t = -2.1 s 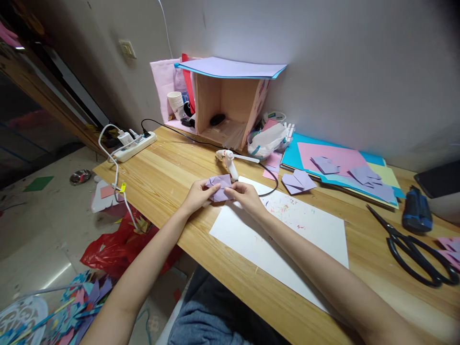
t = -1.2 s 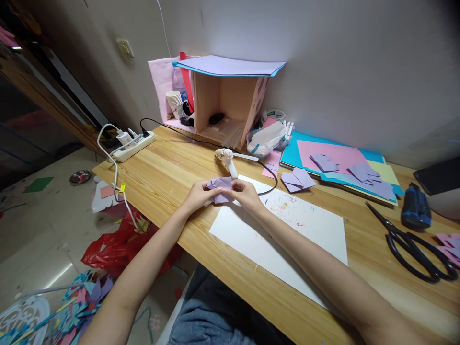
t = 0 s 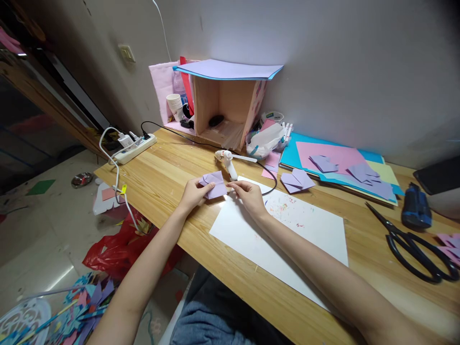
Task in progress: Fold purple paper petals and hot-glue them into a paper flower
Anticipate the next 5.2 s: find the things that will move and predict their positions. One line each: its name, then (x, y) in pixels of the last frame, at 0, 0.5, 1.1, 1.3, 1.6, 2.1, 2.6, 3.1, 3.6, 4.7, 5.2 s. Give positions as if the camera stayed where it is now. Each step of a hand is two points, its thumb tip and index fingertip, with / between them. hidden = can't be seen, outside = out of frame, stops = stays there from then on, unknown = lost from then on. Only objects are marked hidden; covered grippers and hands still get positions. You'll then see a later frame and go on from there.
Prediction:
folded purple paper petal: (214, 185) (213, 184) (219, 186) (243, 191) (266, 184) (284, 182) (313, 194) (290, 199) (278, 190) hidden (303, 189)
folded purple paper petal: (297, 181) (297, 181) (297, 181) (297, 181) (297, 181) (297, 181) (297, 181) (297, 181) (299, 175) (320, 182) (273, 202)
left hand: (216, 184)/(215, 182) (216, 183)/(214, 182) (224, 185)/(222, 184) (248, 187)/(246, 188) (274, 181)/(267, 182) (293, 180)/(287, 179) (314, 193)/(307, 193) (309, 193)/(300, 189) (291, 181)/(282, 181) (311, 159)/(309, 166) (273, 199)/(265, 187)
right hand: (231, 185)/(228, 187) (231, 185)/(228, 186) (269, 167)/(271, 170) (281, 126)/(275, 133) (267, 130)/(264, 128) (311, 160)/(303, 165) (347, 202)/(343, 201) (319, 209)/(314, 200) (308, 173)/(308, 171) (337, 186)/(337, 188) (288, 201)/(283, 185)

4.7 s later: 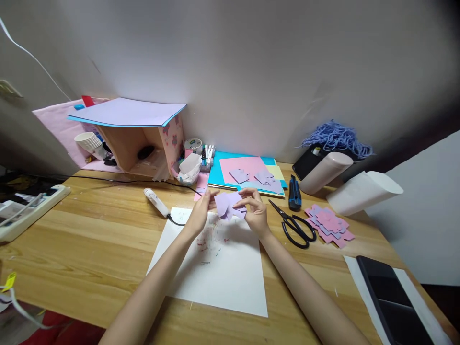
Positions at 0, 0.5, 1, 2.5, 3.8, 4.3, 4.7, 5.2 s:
white hot glue gun: (156, 201) (156, 201) (156, 201) (160, 213) (158, 213) (161, 211) (155, 198) (151, 200)
folded purple paper petal: (228, 204) (198, 233) (157, 241) (148, 234) (143, 232) (141, 230) (143, 225) (141, 222)
left hand: (213, 190)/(220, 191) (191, 236)/(191, 221) (144, 234)/(149, 233) (135, 225)/(137, 228) (130, 225)/(131, 228) (127, 224)/(130, 226) (125, 224)/(128, 223) (123, 225)/(128, 219)
right hand: (235, 207)/(235, 209) (204, 233)/(198, 219) (159, 224)/(162, 223) (157, 224)/(160, 226) (157, 222)/(159, 225) (159, 221)/(161, 220) (154, 208)/(156, 207) (158, 219)/(165, 214)

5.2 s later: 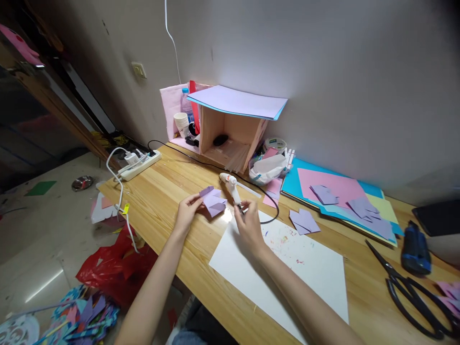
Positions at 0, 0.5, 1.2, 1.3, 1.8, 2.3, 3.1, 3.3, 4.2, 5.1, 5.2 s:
white hot glue gun: (231, 185) (231, 185) (231, 185) (231, 185) (231, 185) (231, 185) (231, 185) (231, 185) (231, 185) (238, 185) (235, 197)
folded purple paper petal: (213, 201) (219, 206) (217, 209) (217, 209) (216, 210) (215, 211) (215, 212) (217, 217) (219, 220) (200, 193) (202, 193)
left hand: (205, 199)/(205, 194) (207, 203)/(211, 199) (215, 206)/(212, 199) (216, 206)/(216, 202) (216, 207)/(215, 209) (215, 208)/(214, 210) (216, 207)/(214, 207) (219, 214)/(216, 214) (220, 215)/(217, 216) (194, 195)/(196, 193) (196, 197)/(198, 191)
right hand: (236, 206)/(239, 203) (228, 214)/(237, 213) (225, 219)/(225, 218) (225, 219)/(225, 218) (224, 219)/(224, 219) (224, 220)/(224, 219) (231, 213)/(227, 215) (230, 213)/(230, 208) (234, 212)/(234, 212) (234, 199)/(230, 195) (234, 211)/(229, 208)

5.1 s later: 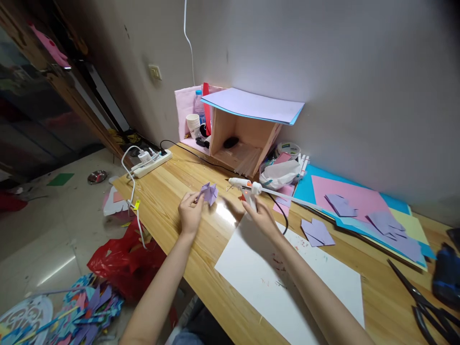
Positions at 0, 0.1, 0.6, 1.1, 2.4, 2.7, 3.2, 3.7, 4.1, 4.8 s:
white hot glue gun: (248, 189) (245, 201) (239, 213) (239, 214) (240, 213) (242, 212) (245, 210) (243, 212) (240, 216) (249, 205)
right hand: (244, 203)/(240, 198) (244, 215)/(238, 211) (239, 228)/(235, 226) (238, 229)/(234, 227) (239, 226)/(233, 221) (240, 225)/(234, 220) (242, 223)/(237, 215) (240, 226)/(236, 222) (239, 230)/(235, 227) (245, 220)/(241, 215)

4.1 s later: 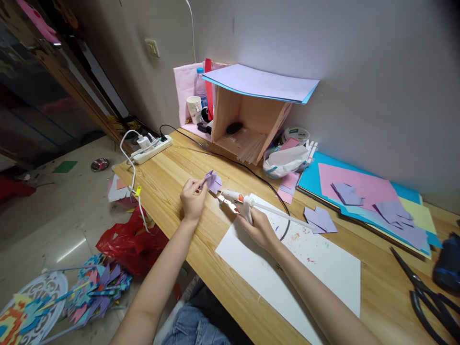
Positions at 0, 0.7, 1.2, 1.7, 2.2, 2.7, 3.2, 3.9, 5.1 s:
white hot glue gun: (241, 202) (251, 192) (243, 173) stops
folded purple paper petal: (213, 182) (210, 182) (213, 181) (222, 188) (232, 198) stops
left hand: (206, 183)/(208, 180) (204, 182)/(205, 183) (208, 183)/(208, 186) (218, 187)/(218, 191) (227, 197)/(227, 202) (230, 200)/(228, 203) (231, 201)/(230, 203) (234, 207)/(235, 205) (232, 200)/(232, 201)
right hand: (240, 216)/(236, 213) (246, 206)/(243, 202) (242, 182)/(241, 181) (243, 205)/(242, 198) (237, 204)/(234, 206) (236, 203)/(233, 202) (235, 205)/(236, 209) stops

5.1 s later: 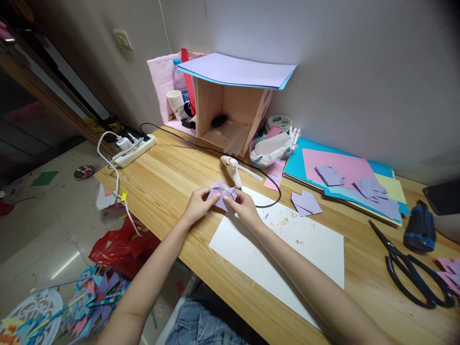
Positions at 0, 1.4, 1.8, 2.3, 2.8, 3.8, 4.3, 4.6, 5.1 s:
white hot glue gun: (231, 167) (231, 167) (231, 167) (231, 167) (231, 167) (256, 170) (253, 178) (245, 181) (254, 178)
folded purple paper petal: (223, 196) (220, 192) (210, 184) (209, 183) (213, 183) (196, 175) (199, 176) (201, 178) (204, 186)
left hand: (220, 195)/(221, 195) (220, 197)/(220, 192) (211, 189)/(209, 189) (208, 186)/(208, 187) (213, 189)/(214, 186) (198, 180)/(197, 178) (203, 181)/(200, 179) (203, 181)/(201, 181) (204, 186)/(201, 184)
right hand: (225, 197)/(226, 201) (236, 189)/(233, 187) (232, 195)/(232, 196) (234, 194)/(238, 198) (276, 146)/(271, 132) (255, 181)/(250, 192) (253, 187)/(241, 189) (250, 191)/(238, 194) (255, 186)/(242, 189)

